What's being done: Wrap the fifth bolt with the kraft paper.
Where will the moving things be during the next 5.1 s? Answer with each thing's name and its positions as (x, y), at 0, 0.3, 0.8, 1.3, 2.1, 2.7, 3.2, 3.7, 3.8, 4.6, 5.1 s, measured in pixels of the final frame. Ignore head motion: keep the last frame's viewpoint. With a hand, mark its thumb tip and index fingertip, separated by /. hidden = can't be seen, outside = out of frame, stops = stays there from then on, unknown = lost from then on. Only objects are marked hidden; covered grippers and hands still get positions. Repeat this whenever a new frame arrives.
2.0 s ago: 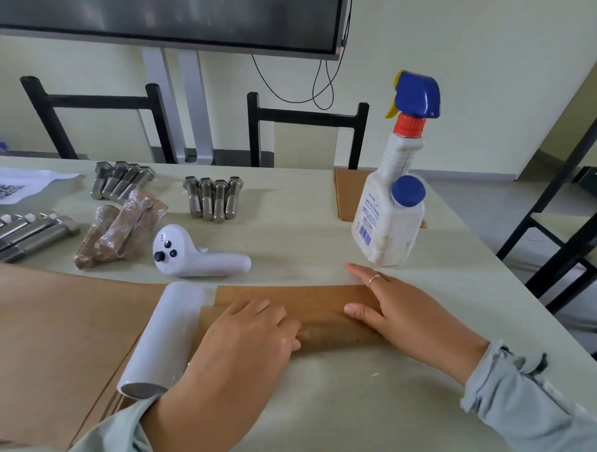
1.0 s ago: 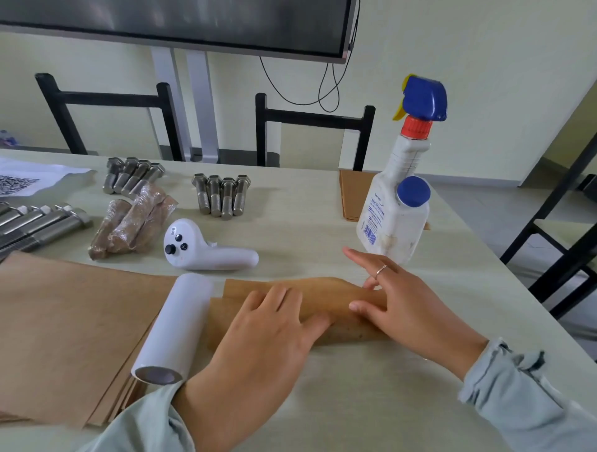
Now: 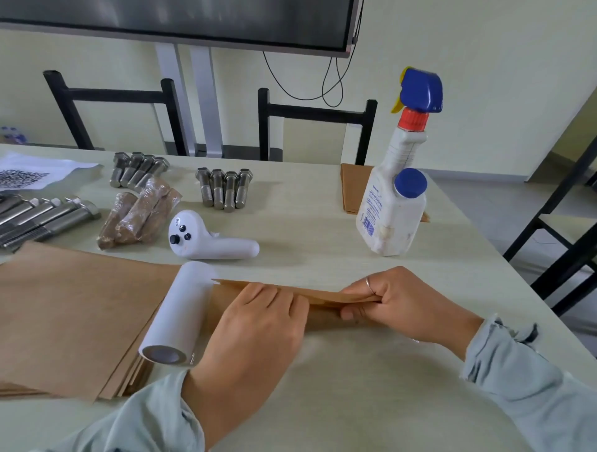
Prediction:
kraft paper wrapped bolt: (312, 304) (308, 314) (309, 317) (315, 321) (320, 311) (320, 298) (322, 308) (336, 317) stops
left hand: (279, 312)/(284, 325) (292, 318)/(291, 270) (256, 332)/(280, 326) (324, 304)/(295, 309) (307, 324)/(303, 311) (310, 302)/(299, 308) (305, 313)/(302, 311) (317, 317)/(308, 319) (316, 332)/(311, 325) (309, 363)/(306, 333) (311, 367)/(304, 333)
right hand: (340, 313)/(323, 302) (339, 316)/(323, 304) (359, 313)/(320, 304) (371, 324)/(349, 336) (365, 315)/(347, 311) (327, 296)/(327, 292) (371, 295)/(363, 294) (370, 317)/(372, 318) (374, 318)/(376, 317) (368, 309)/(377, 295) (371, 341)/(357, 334)

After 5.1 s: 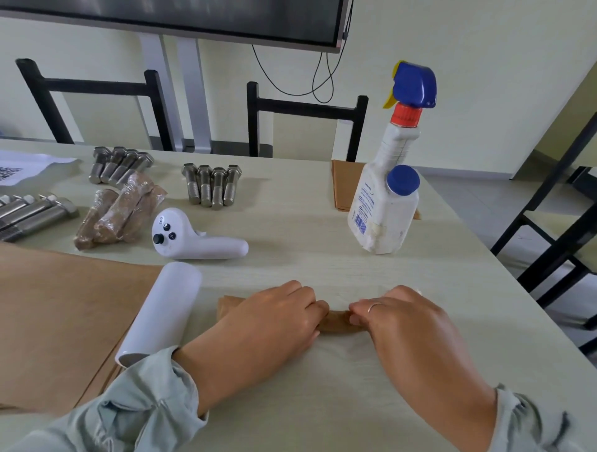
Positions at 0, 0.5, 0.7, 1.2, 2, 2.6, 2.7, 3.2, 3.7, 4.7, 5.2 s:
kraft paper wrapped bolt: (331, 322) (299, 321) (299, 321) (298, 321) (304, 322) (309, 321) stops
left hand: (303, 371)/(295, 335) (281, 286)/(305, 280) (269, 307)/(294, 293) (274, 311)/(284, 309) (265, 311)/(264, 305) (286, 322)/(263, 330) (278, 313)/(267, 331) (270, 317)/(273, 295) (275, 338)/(272, 324) (278, 340)/(262, 339) (284, 318)/(278, 319)
right hand: (364, 343)/(349, 336) (367, 311)/(354, 318) (359, 306)/(353, 310) (348, 302)/(347, 299) (354, 298)/(351, 302) (352, 301)/(352, 304) (352, 302)/(352, 303) (347, 304)/(350, 305) (351, 302)/(352, 308) (358, 303)/(354, 307) (358, 301)/(352, 306)

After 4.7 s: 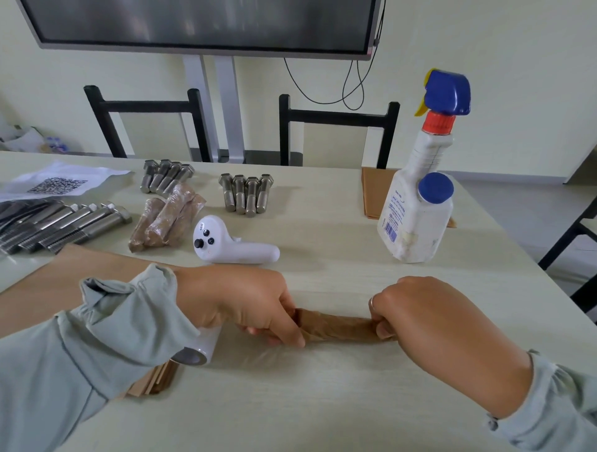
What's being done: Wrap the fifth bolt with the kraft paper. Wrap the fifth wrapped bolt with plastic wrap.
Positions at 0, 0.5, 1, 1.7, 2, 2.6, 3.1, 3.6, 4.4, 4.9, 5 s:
kraft paper wrapped bolt: (340, 327) (341, 329) (342, 327) (350, 325) (358, 326) (360, 325) (351, 327) (360, 326) (264, 305) (264, 326) (271, 329)
left hand: (307, 343)/(292, 341) (313, 323)/(307, 323) (309, 370)/(298, 299) (358, 416)/(350, 346) (368, 440)/(360, 355) (361, 418)/(358, 350) (358, 363)/(349, 347) (335, 360)/(338, 352) (245, 341)/(262, 309) (183, 275)/(197, 260) (204, 291)/(202, 295)
right hand: (388, 311)/(383, 316) (387, 309)/(381, 314) (379, 311)/(379, 311) (378, 305)/(373, 310) (403, 319)/(377, 279) (440, 279)/(438, 290) (356, 289)/(345, 307) (390, 325)/(384, 311) (246, 272)/(226, 253) (198, 285)/(177, 273) (204, 291)/(186, 277)

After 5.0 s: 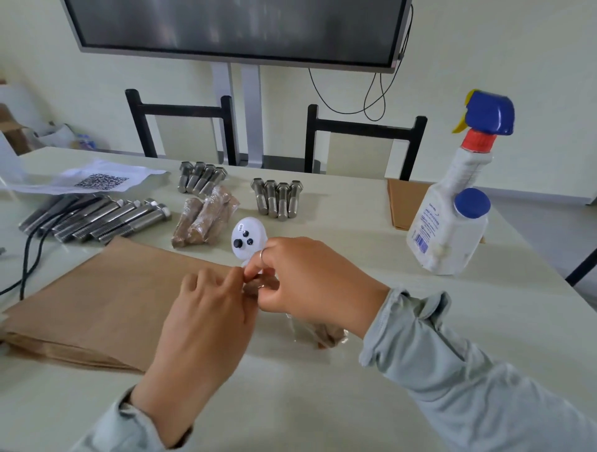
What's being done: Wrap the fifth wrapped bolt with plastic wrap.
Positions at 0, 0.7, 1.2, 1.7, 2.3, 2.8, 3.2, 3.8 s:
kraft paper wrapped bolt: (312, 329) (310, 334) (353, 338) (326, 322) (343, 324) (347, 304) (382, 252) (396, 284)
white roll of plastic wrap: (245, 308) (240, 290) (317, 299) (389, 307) (386, 290) (427, 359) (428, 297) (434, 299)
left hand: (253, 288)/(247, 292) (233, 286)/(246, 269) (284, 307)/(282, 260) (290, 300)/(295, 264) (349, 328)/(357, 287) (343, 308)/(328, 308) (395, 265)/(385, 280) (393, 237)/(395, 303)
right hand: (253, 288)/(235, 274) (265, 304)/(266, 295) (281, 269)/(297, 263) (368, 264)/(371, 235) (373, 297)/(362, 267) (384, 277)/(365, 281) (433, 249)/(391, 230) (404, 270)/(393, 225)

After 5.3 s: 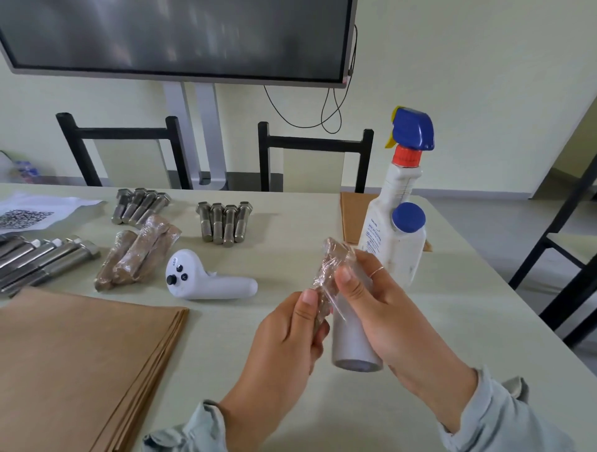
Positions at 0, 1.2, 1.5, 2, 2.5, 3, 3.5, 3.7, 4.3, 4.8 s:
kraft paper wrapped bolt: (326, 284) (337, 299) (338, 305) (308, 311) (304, 314) (306, 315) (298, 315) (301, 314) (300, 315) (309, 305)
white roll of plastic wrap: (352, 322) (356, 337) (356, 338) (341, 316) (337, 314) (332, 322) (333, 314) (332, 316) (335, 313) (333, 306)
left hand: (315, 287)/(324, 324) (319, 286)/(338, 346) (325, 296)/(338, 344) (306, 286)/(338, 291) (295, 279)/(326, 292) (301, 284)/(332, 292) (309, 290)/(321, 285) (305, 293)/(321, 297) (306, 281)/(318, 287) (314, 309)/(328, 303)
right hand: (335, 266)/(326, 250) (335, 276)/(311, 264) (317, 284)/(322, 285) (334, 277)/(330, 249) (329, 281)/(322, 244) (323, 285)/(321, 250) (334, 279)/(329, 251) (332, 282)/(329, 244) (326, 285)/(337, 232) (329, 283)/(328, 243)

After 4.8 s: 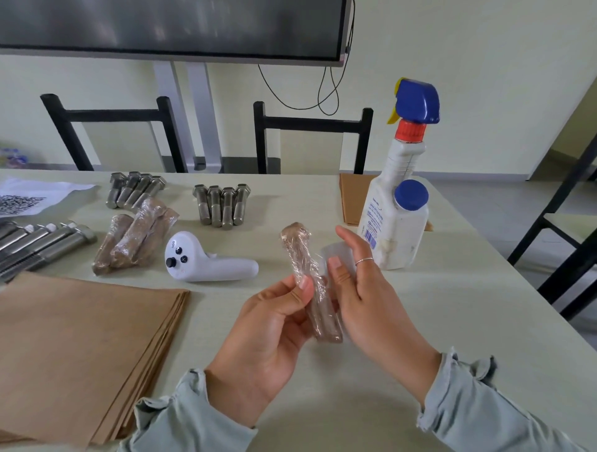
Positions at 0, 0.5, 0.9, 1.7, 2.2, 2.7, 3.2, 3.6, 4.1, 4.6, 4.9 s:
kraft paper wrapped bolt: (312, 282) (306, 279) (308, 280) (311, 284) (314, 280) (304, 287) (305, 288) (352, 277) (246, 247) (189, 249) (92, 182)
white roll of plastic wrap: (337, 284) (340, 284) (343, 278) (342, 276) (340, 266) (340, 283) (341, 301) (345, 326) (345, 298) stops
left hand: (318, 287)/(332, 280) (311, 272)/(326, 267) (320, 288)/(327, 282) (320, 268)/(338, 261) (326, 295)/(341, 280) (324, 271)/(329, 288) (326, 283)/(322, 271) (370, 300)/(365, 274) (245, 230)/(268, 231) (215, 206)/(209, 242) (103, 170)/(110, 199)
right hand: (333, 260)/(330, 221) (335, 254)/(340, 217) (334, 256)/(331, 216) (344, 254)/(337, 220) (329, 259)/(328, 221) (315, 271)/(330, 233) (316, 269)/(327, 246) (330, 281)/(326, 255) (329, 267)/(339, 251) (329, 268)/(336, 254) (323, 270)/(332, 251)

